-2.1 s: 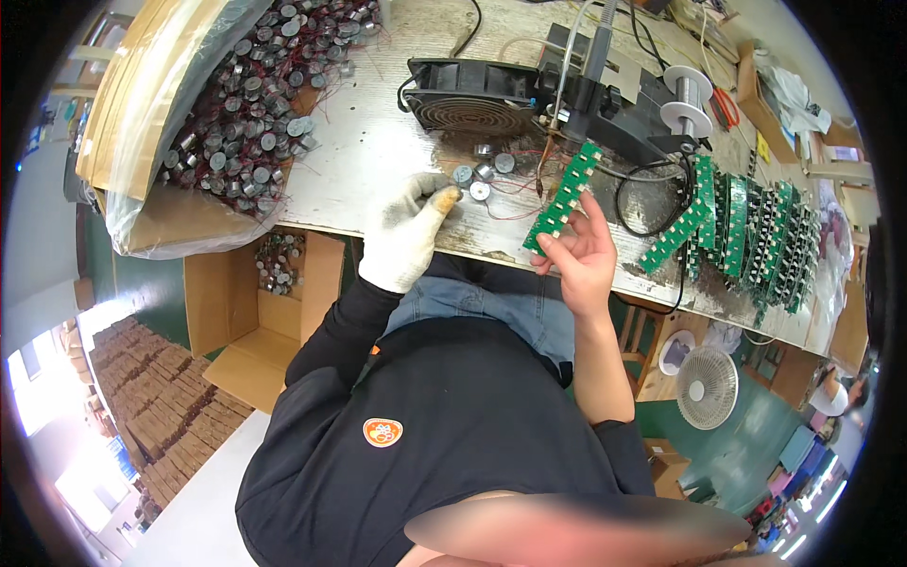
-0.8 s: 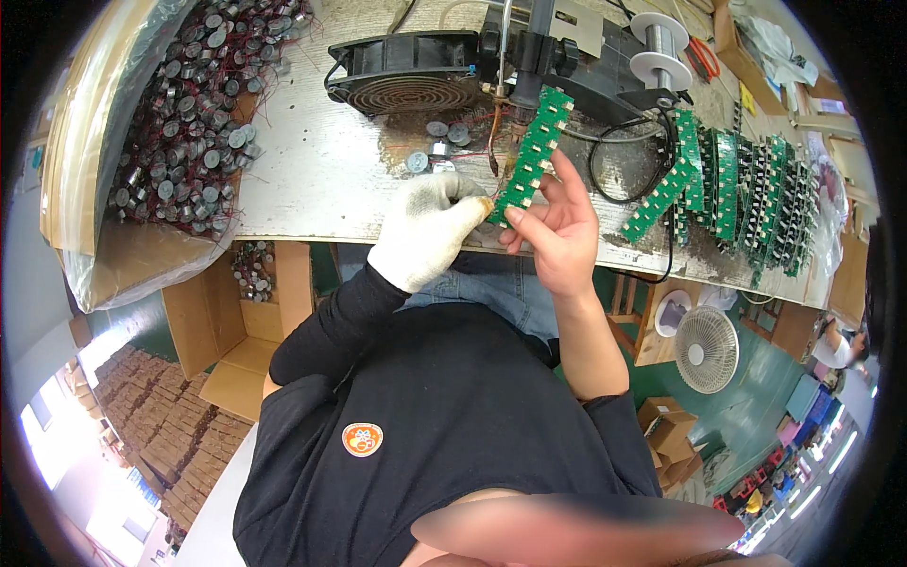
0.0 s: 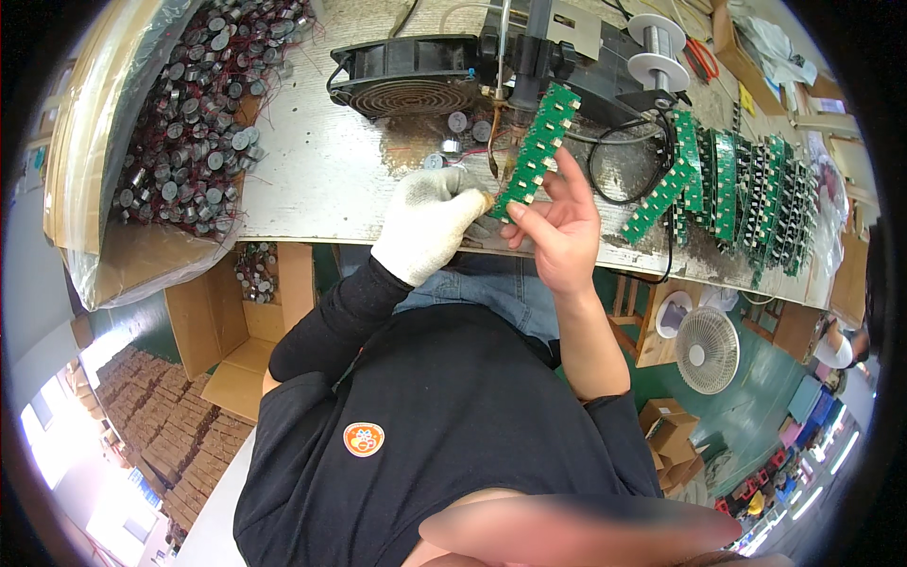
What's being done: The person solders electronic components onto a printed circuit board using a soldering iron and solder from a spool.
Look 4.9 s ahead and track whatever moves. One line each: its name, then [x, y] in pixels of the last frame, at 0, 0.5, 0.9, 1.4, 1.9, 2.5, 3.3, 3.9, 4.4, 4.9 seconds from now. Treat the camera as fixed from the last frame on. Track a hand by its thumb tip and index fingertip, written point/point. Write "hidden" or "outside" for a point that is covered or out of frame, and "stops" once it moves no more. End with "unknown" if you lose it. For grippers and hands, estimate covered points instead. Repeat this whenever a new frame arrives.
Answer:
round silver component with wires: hidden hidden hidden hidden hidden hidden [299, 160] [256, 146] stops
left hand: [481, 198]/[486, 206] [483, 199]/[487, 206] [487, 198]/[488, 205] [487, 195]/[489, 202] [487, 197]/[488, 207] [294, 134]/[276, 127] [305, 164]/[283, 132] [333, 168]/[303, 117] [372, 172]/[376, 151] [475, 212]/[475, 213]

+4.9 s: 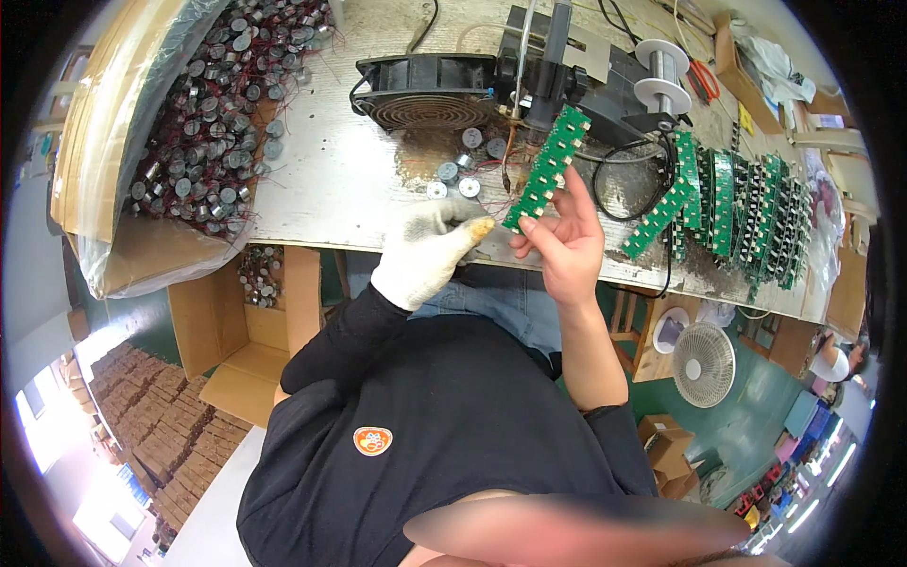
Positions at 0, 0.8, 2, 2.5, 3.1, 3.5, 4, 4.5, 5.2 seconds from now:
left hand: [484, 224]/[484, 225] [492, 200]/[490, 207] [493, 196]/[500, 205] [487, 204]/[486, 209] [498, 221]/[497, 229] [499, 220]/[497, 229] [497, 219]/[498, 226] [500, 215]/[496, 214] [495, 220]/[492, 222]

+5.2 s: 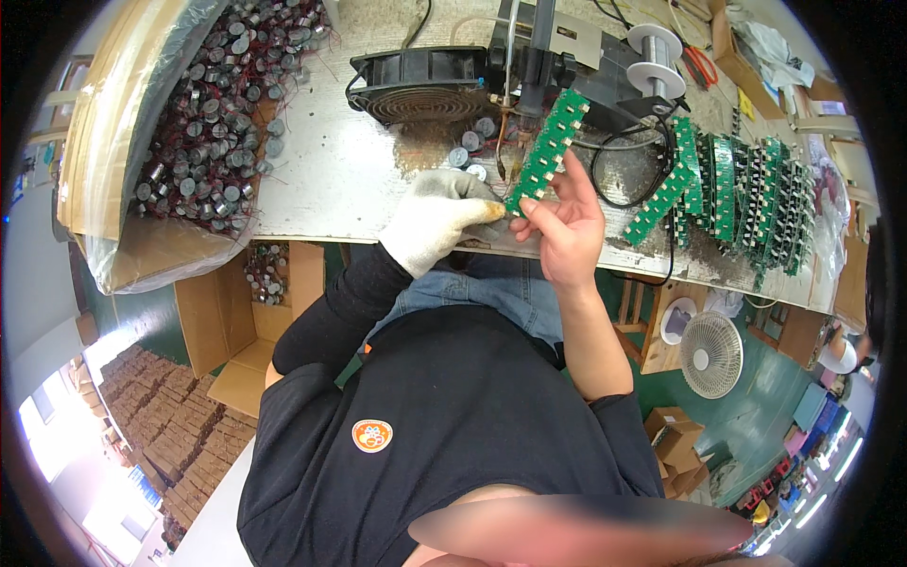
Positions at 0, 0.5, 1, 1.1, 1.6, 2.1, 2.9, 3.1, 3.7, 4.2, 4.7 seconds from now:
green circuit board strip: [548, 153] [534, 289] [367, 258] [330, 223] [282, 175] [275, 171] [296, 159] [291, 149] [285, 157] [300, 154] [285, 160]
bunch of round silver components with wires: [472, 143] [510, 206] [419, 204] [402, 204] [324, 209] [324, 217] [324, 211] [320, 209] [314, 203] [327, 201] [321, 189]
left hand: [492, 210]/[490, 212] [509, 290]/[514, 251] [411, 262]/[398, 232] [367, 232]/[361, 202] [302, 182]/[305, 162] [289, 168]/[293, 152] [286, 176]/[290, 156] [276, 166]/[284, 149] [276, 177]/[282, 148] [285, 168]/[295, 151] [301, 169]/[291, 154]
right hand: [529, 206]/[560, 148] [504, 343]/[531, 294] [448, 231]/[447, 225] [406, 191]/[408, 193] [337, 137]/[336, 152] [336, 117]/[317, 140] [322, 134]/[319, 133] [323, 121]/[313, 130] [301, 140]/[306, 130] [313, 138]/[316, 134] [295, 228]/[292, 159]

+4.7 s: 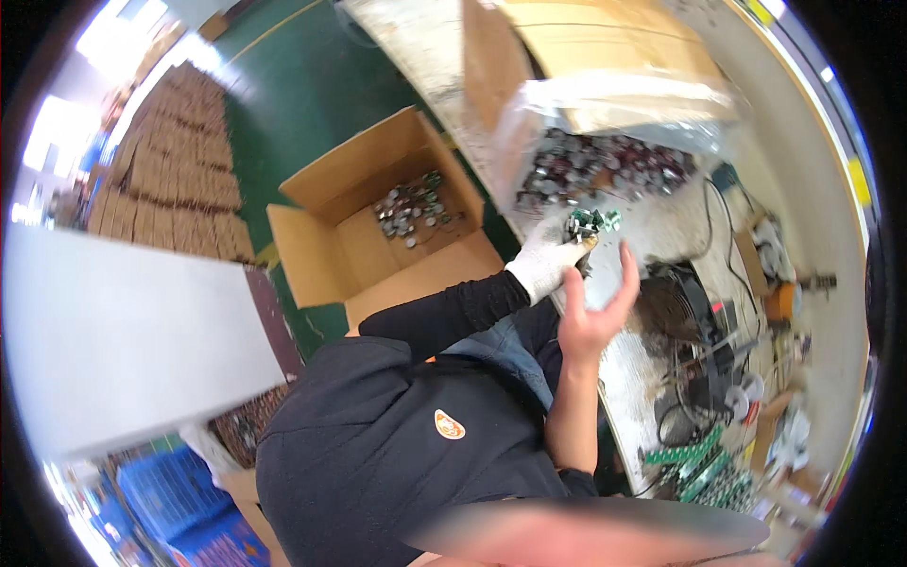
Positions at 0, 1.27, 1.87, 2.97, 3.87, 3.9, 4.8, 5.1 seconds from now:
green circuit board strip: [680, 454] [680, 454] [680, 454] [663, 450] [624, 424] [621, 421] [617, 404] [616, 404]
round silver component with wires: hidden hidden hidden [591, 257] [609, 292] [610, 295] hidden hidden
left hand: [593, 242]/[595, 226] [552, 194]/[554, 189] [562, 172]/[558, 159] [578, 264]/[573, 231] [617, 328]/[616, 322] [617, 335]/[615, 330] [637, 372]/[626, 376] [639, 371]/[630, 376]
right hand: [572, 272]/[624, 251] [554, 435]/[562, 418] [675, 464]/[688, 458] [655, 458]/[670, 465] [633, 422]/[648, 417] [630, 418]/[645, 412] [622, 407]/[640, 397] unknown

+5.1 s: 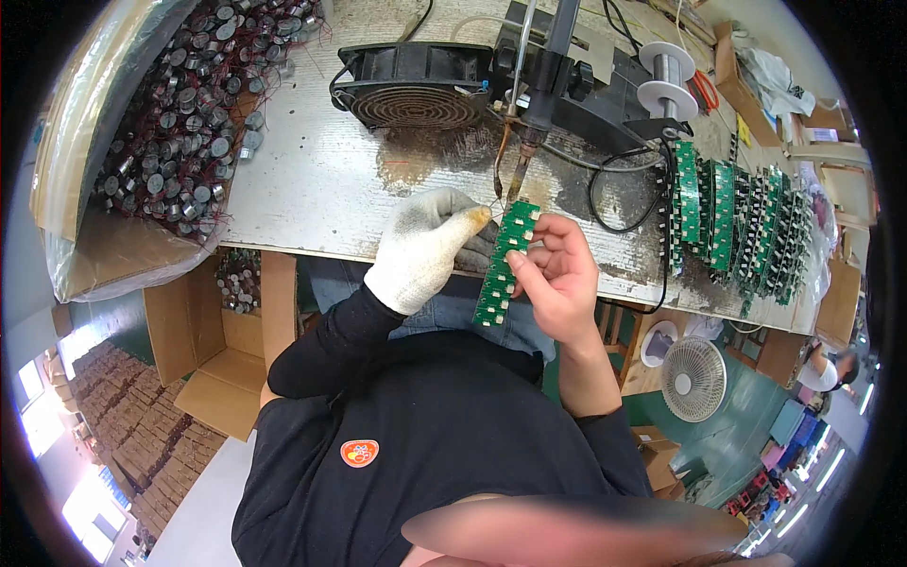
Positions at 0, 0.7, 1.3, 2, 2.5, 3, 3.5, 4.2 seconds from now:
green circuit board strip: [505, 266] [502, 268] [503, 267] [505, 267] [504, 265] [524, 236] stops
round silver component with wires: [252, 140] [252, 140] [252, 140] [252, 140] [252, 140] [252, 140] [283, 156] hidden
left hand: [480, 211]/[485, 221] [481, 220]/[483, 226] [485, 222]/[487, 228] [486, 223]/[487, 232] [485, 221]/[480, 223] [278, 153]/[248, 148] [295, 159]/[266, 160] [283, 142]/[279, 142]

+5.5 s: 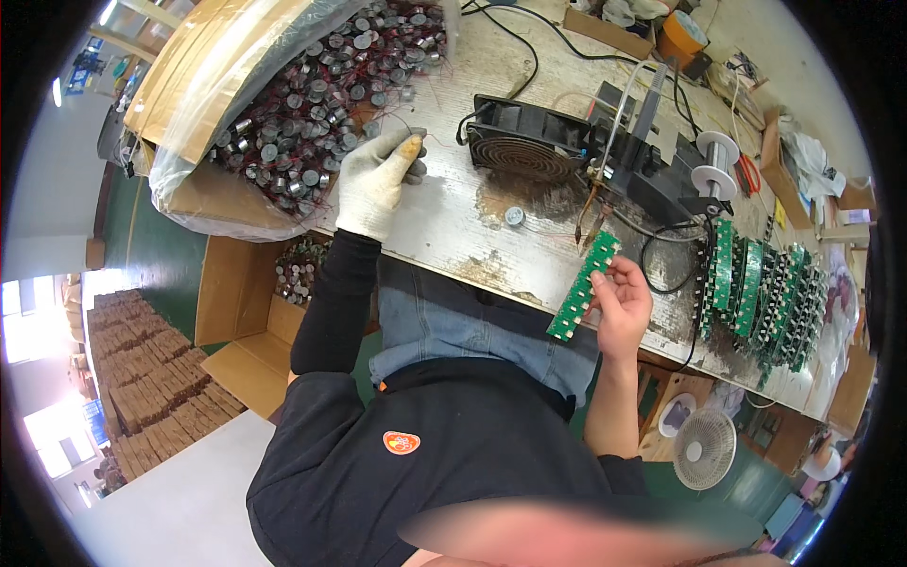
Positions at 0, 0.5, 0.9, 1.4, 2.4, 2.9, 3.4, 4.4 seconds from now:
green circuit board strip: [584, 285] [582, 283] [581, 284] [571, 288] [570, 287] [567, 290] [567, 293] [577, 285]
round silver component with wires: [417, 147] [458, 186] [492, 221] [492, 231] hidden hidden hidden hidden
left hand: [417, 141]/[421, 136] [434, 154]/[435, 144] [479, 207]/[482, 203] [543, 261]/[542, 259] [561, 258]/[554, 258] [558, 259]/[551, 261] [561, 266]/[554, 263] [524, 243]/[516, 224]
right hand: [598, 277]/[605, 259] [597, 274]/[602, 256] [598, 275]/[602, 257] [585, 281]/[592, 257] [571, 291]/[589, 260] [568, 293]/[585, 263] [567, 296]/[584, 265] [580, 286]/[599, 258]

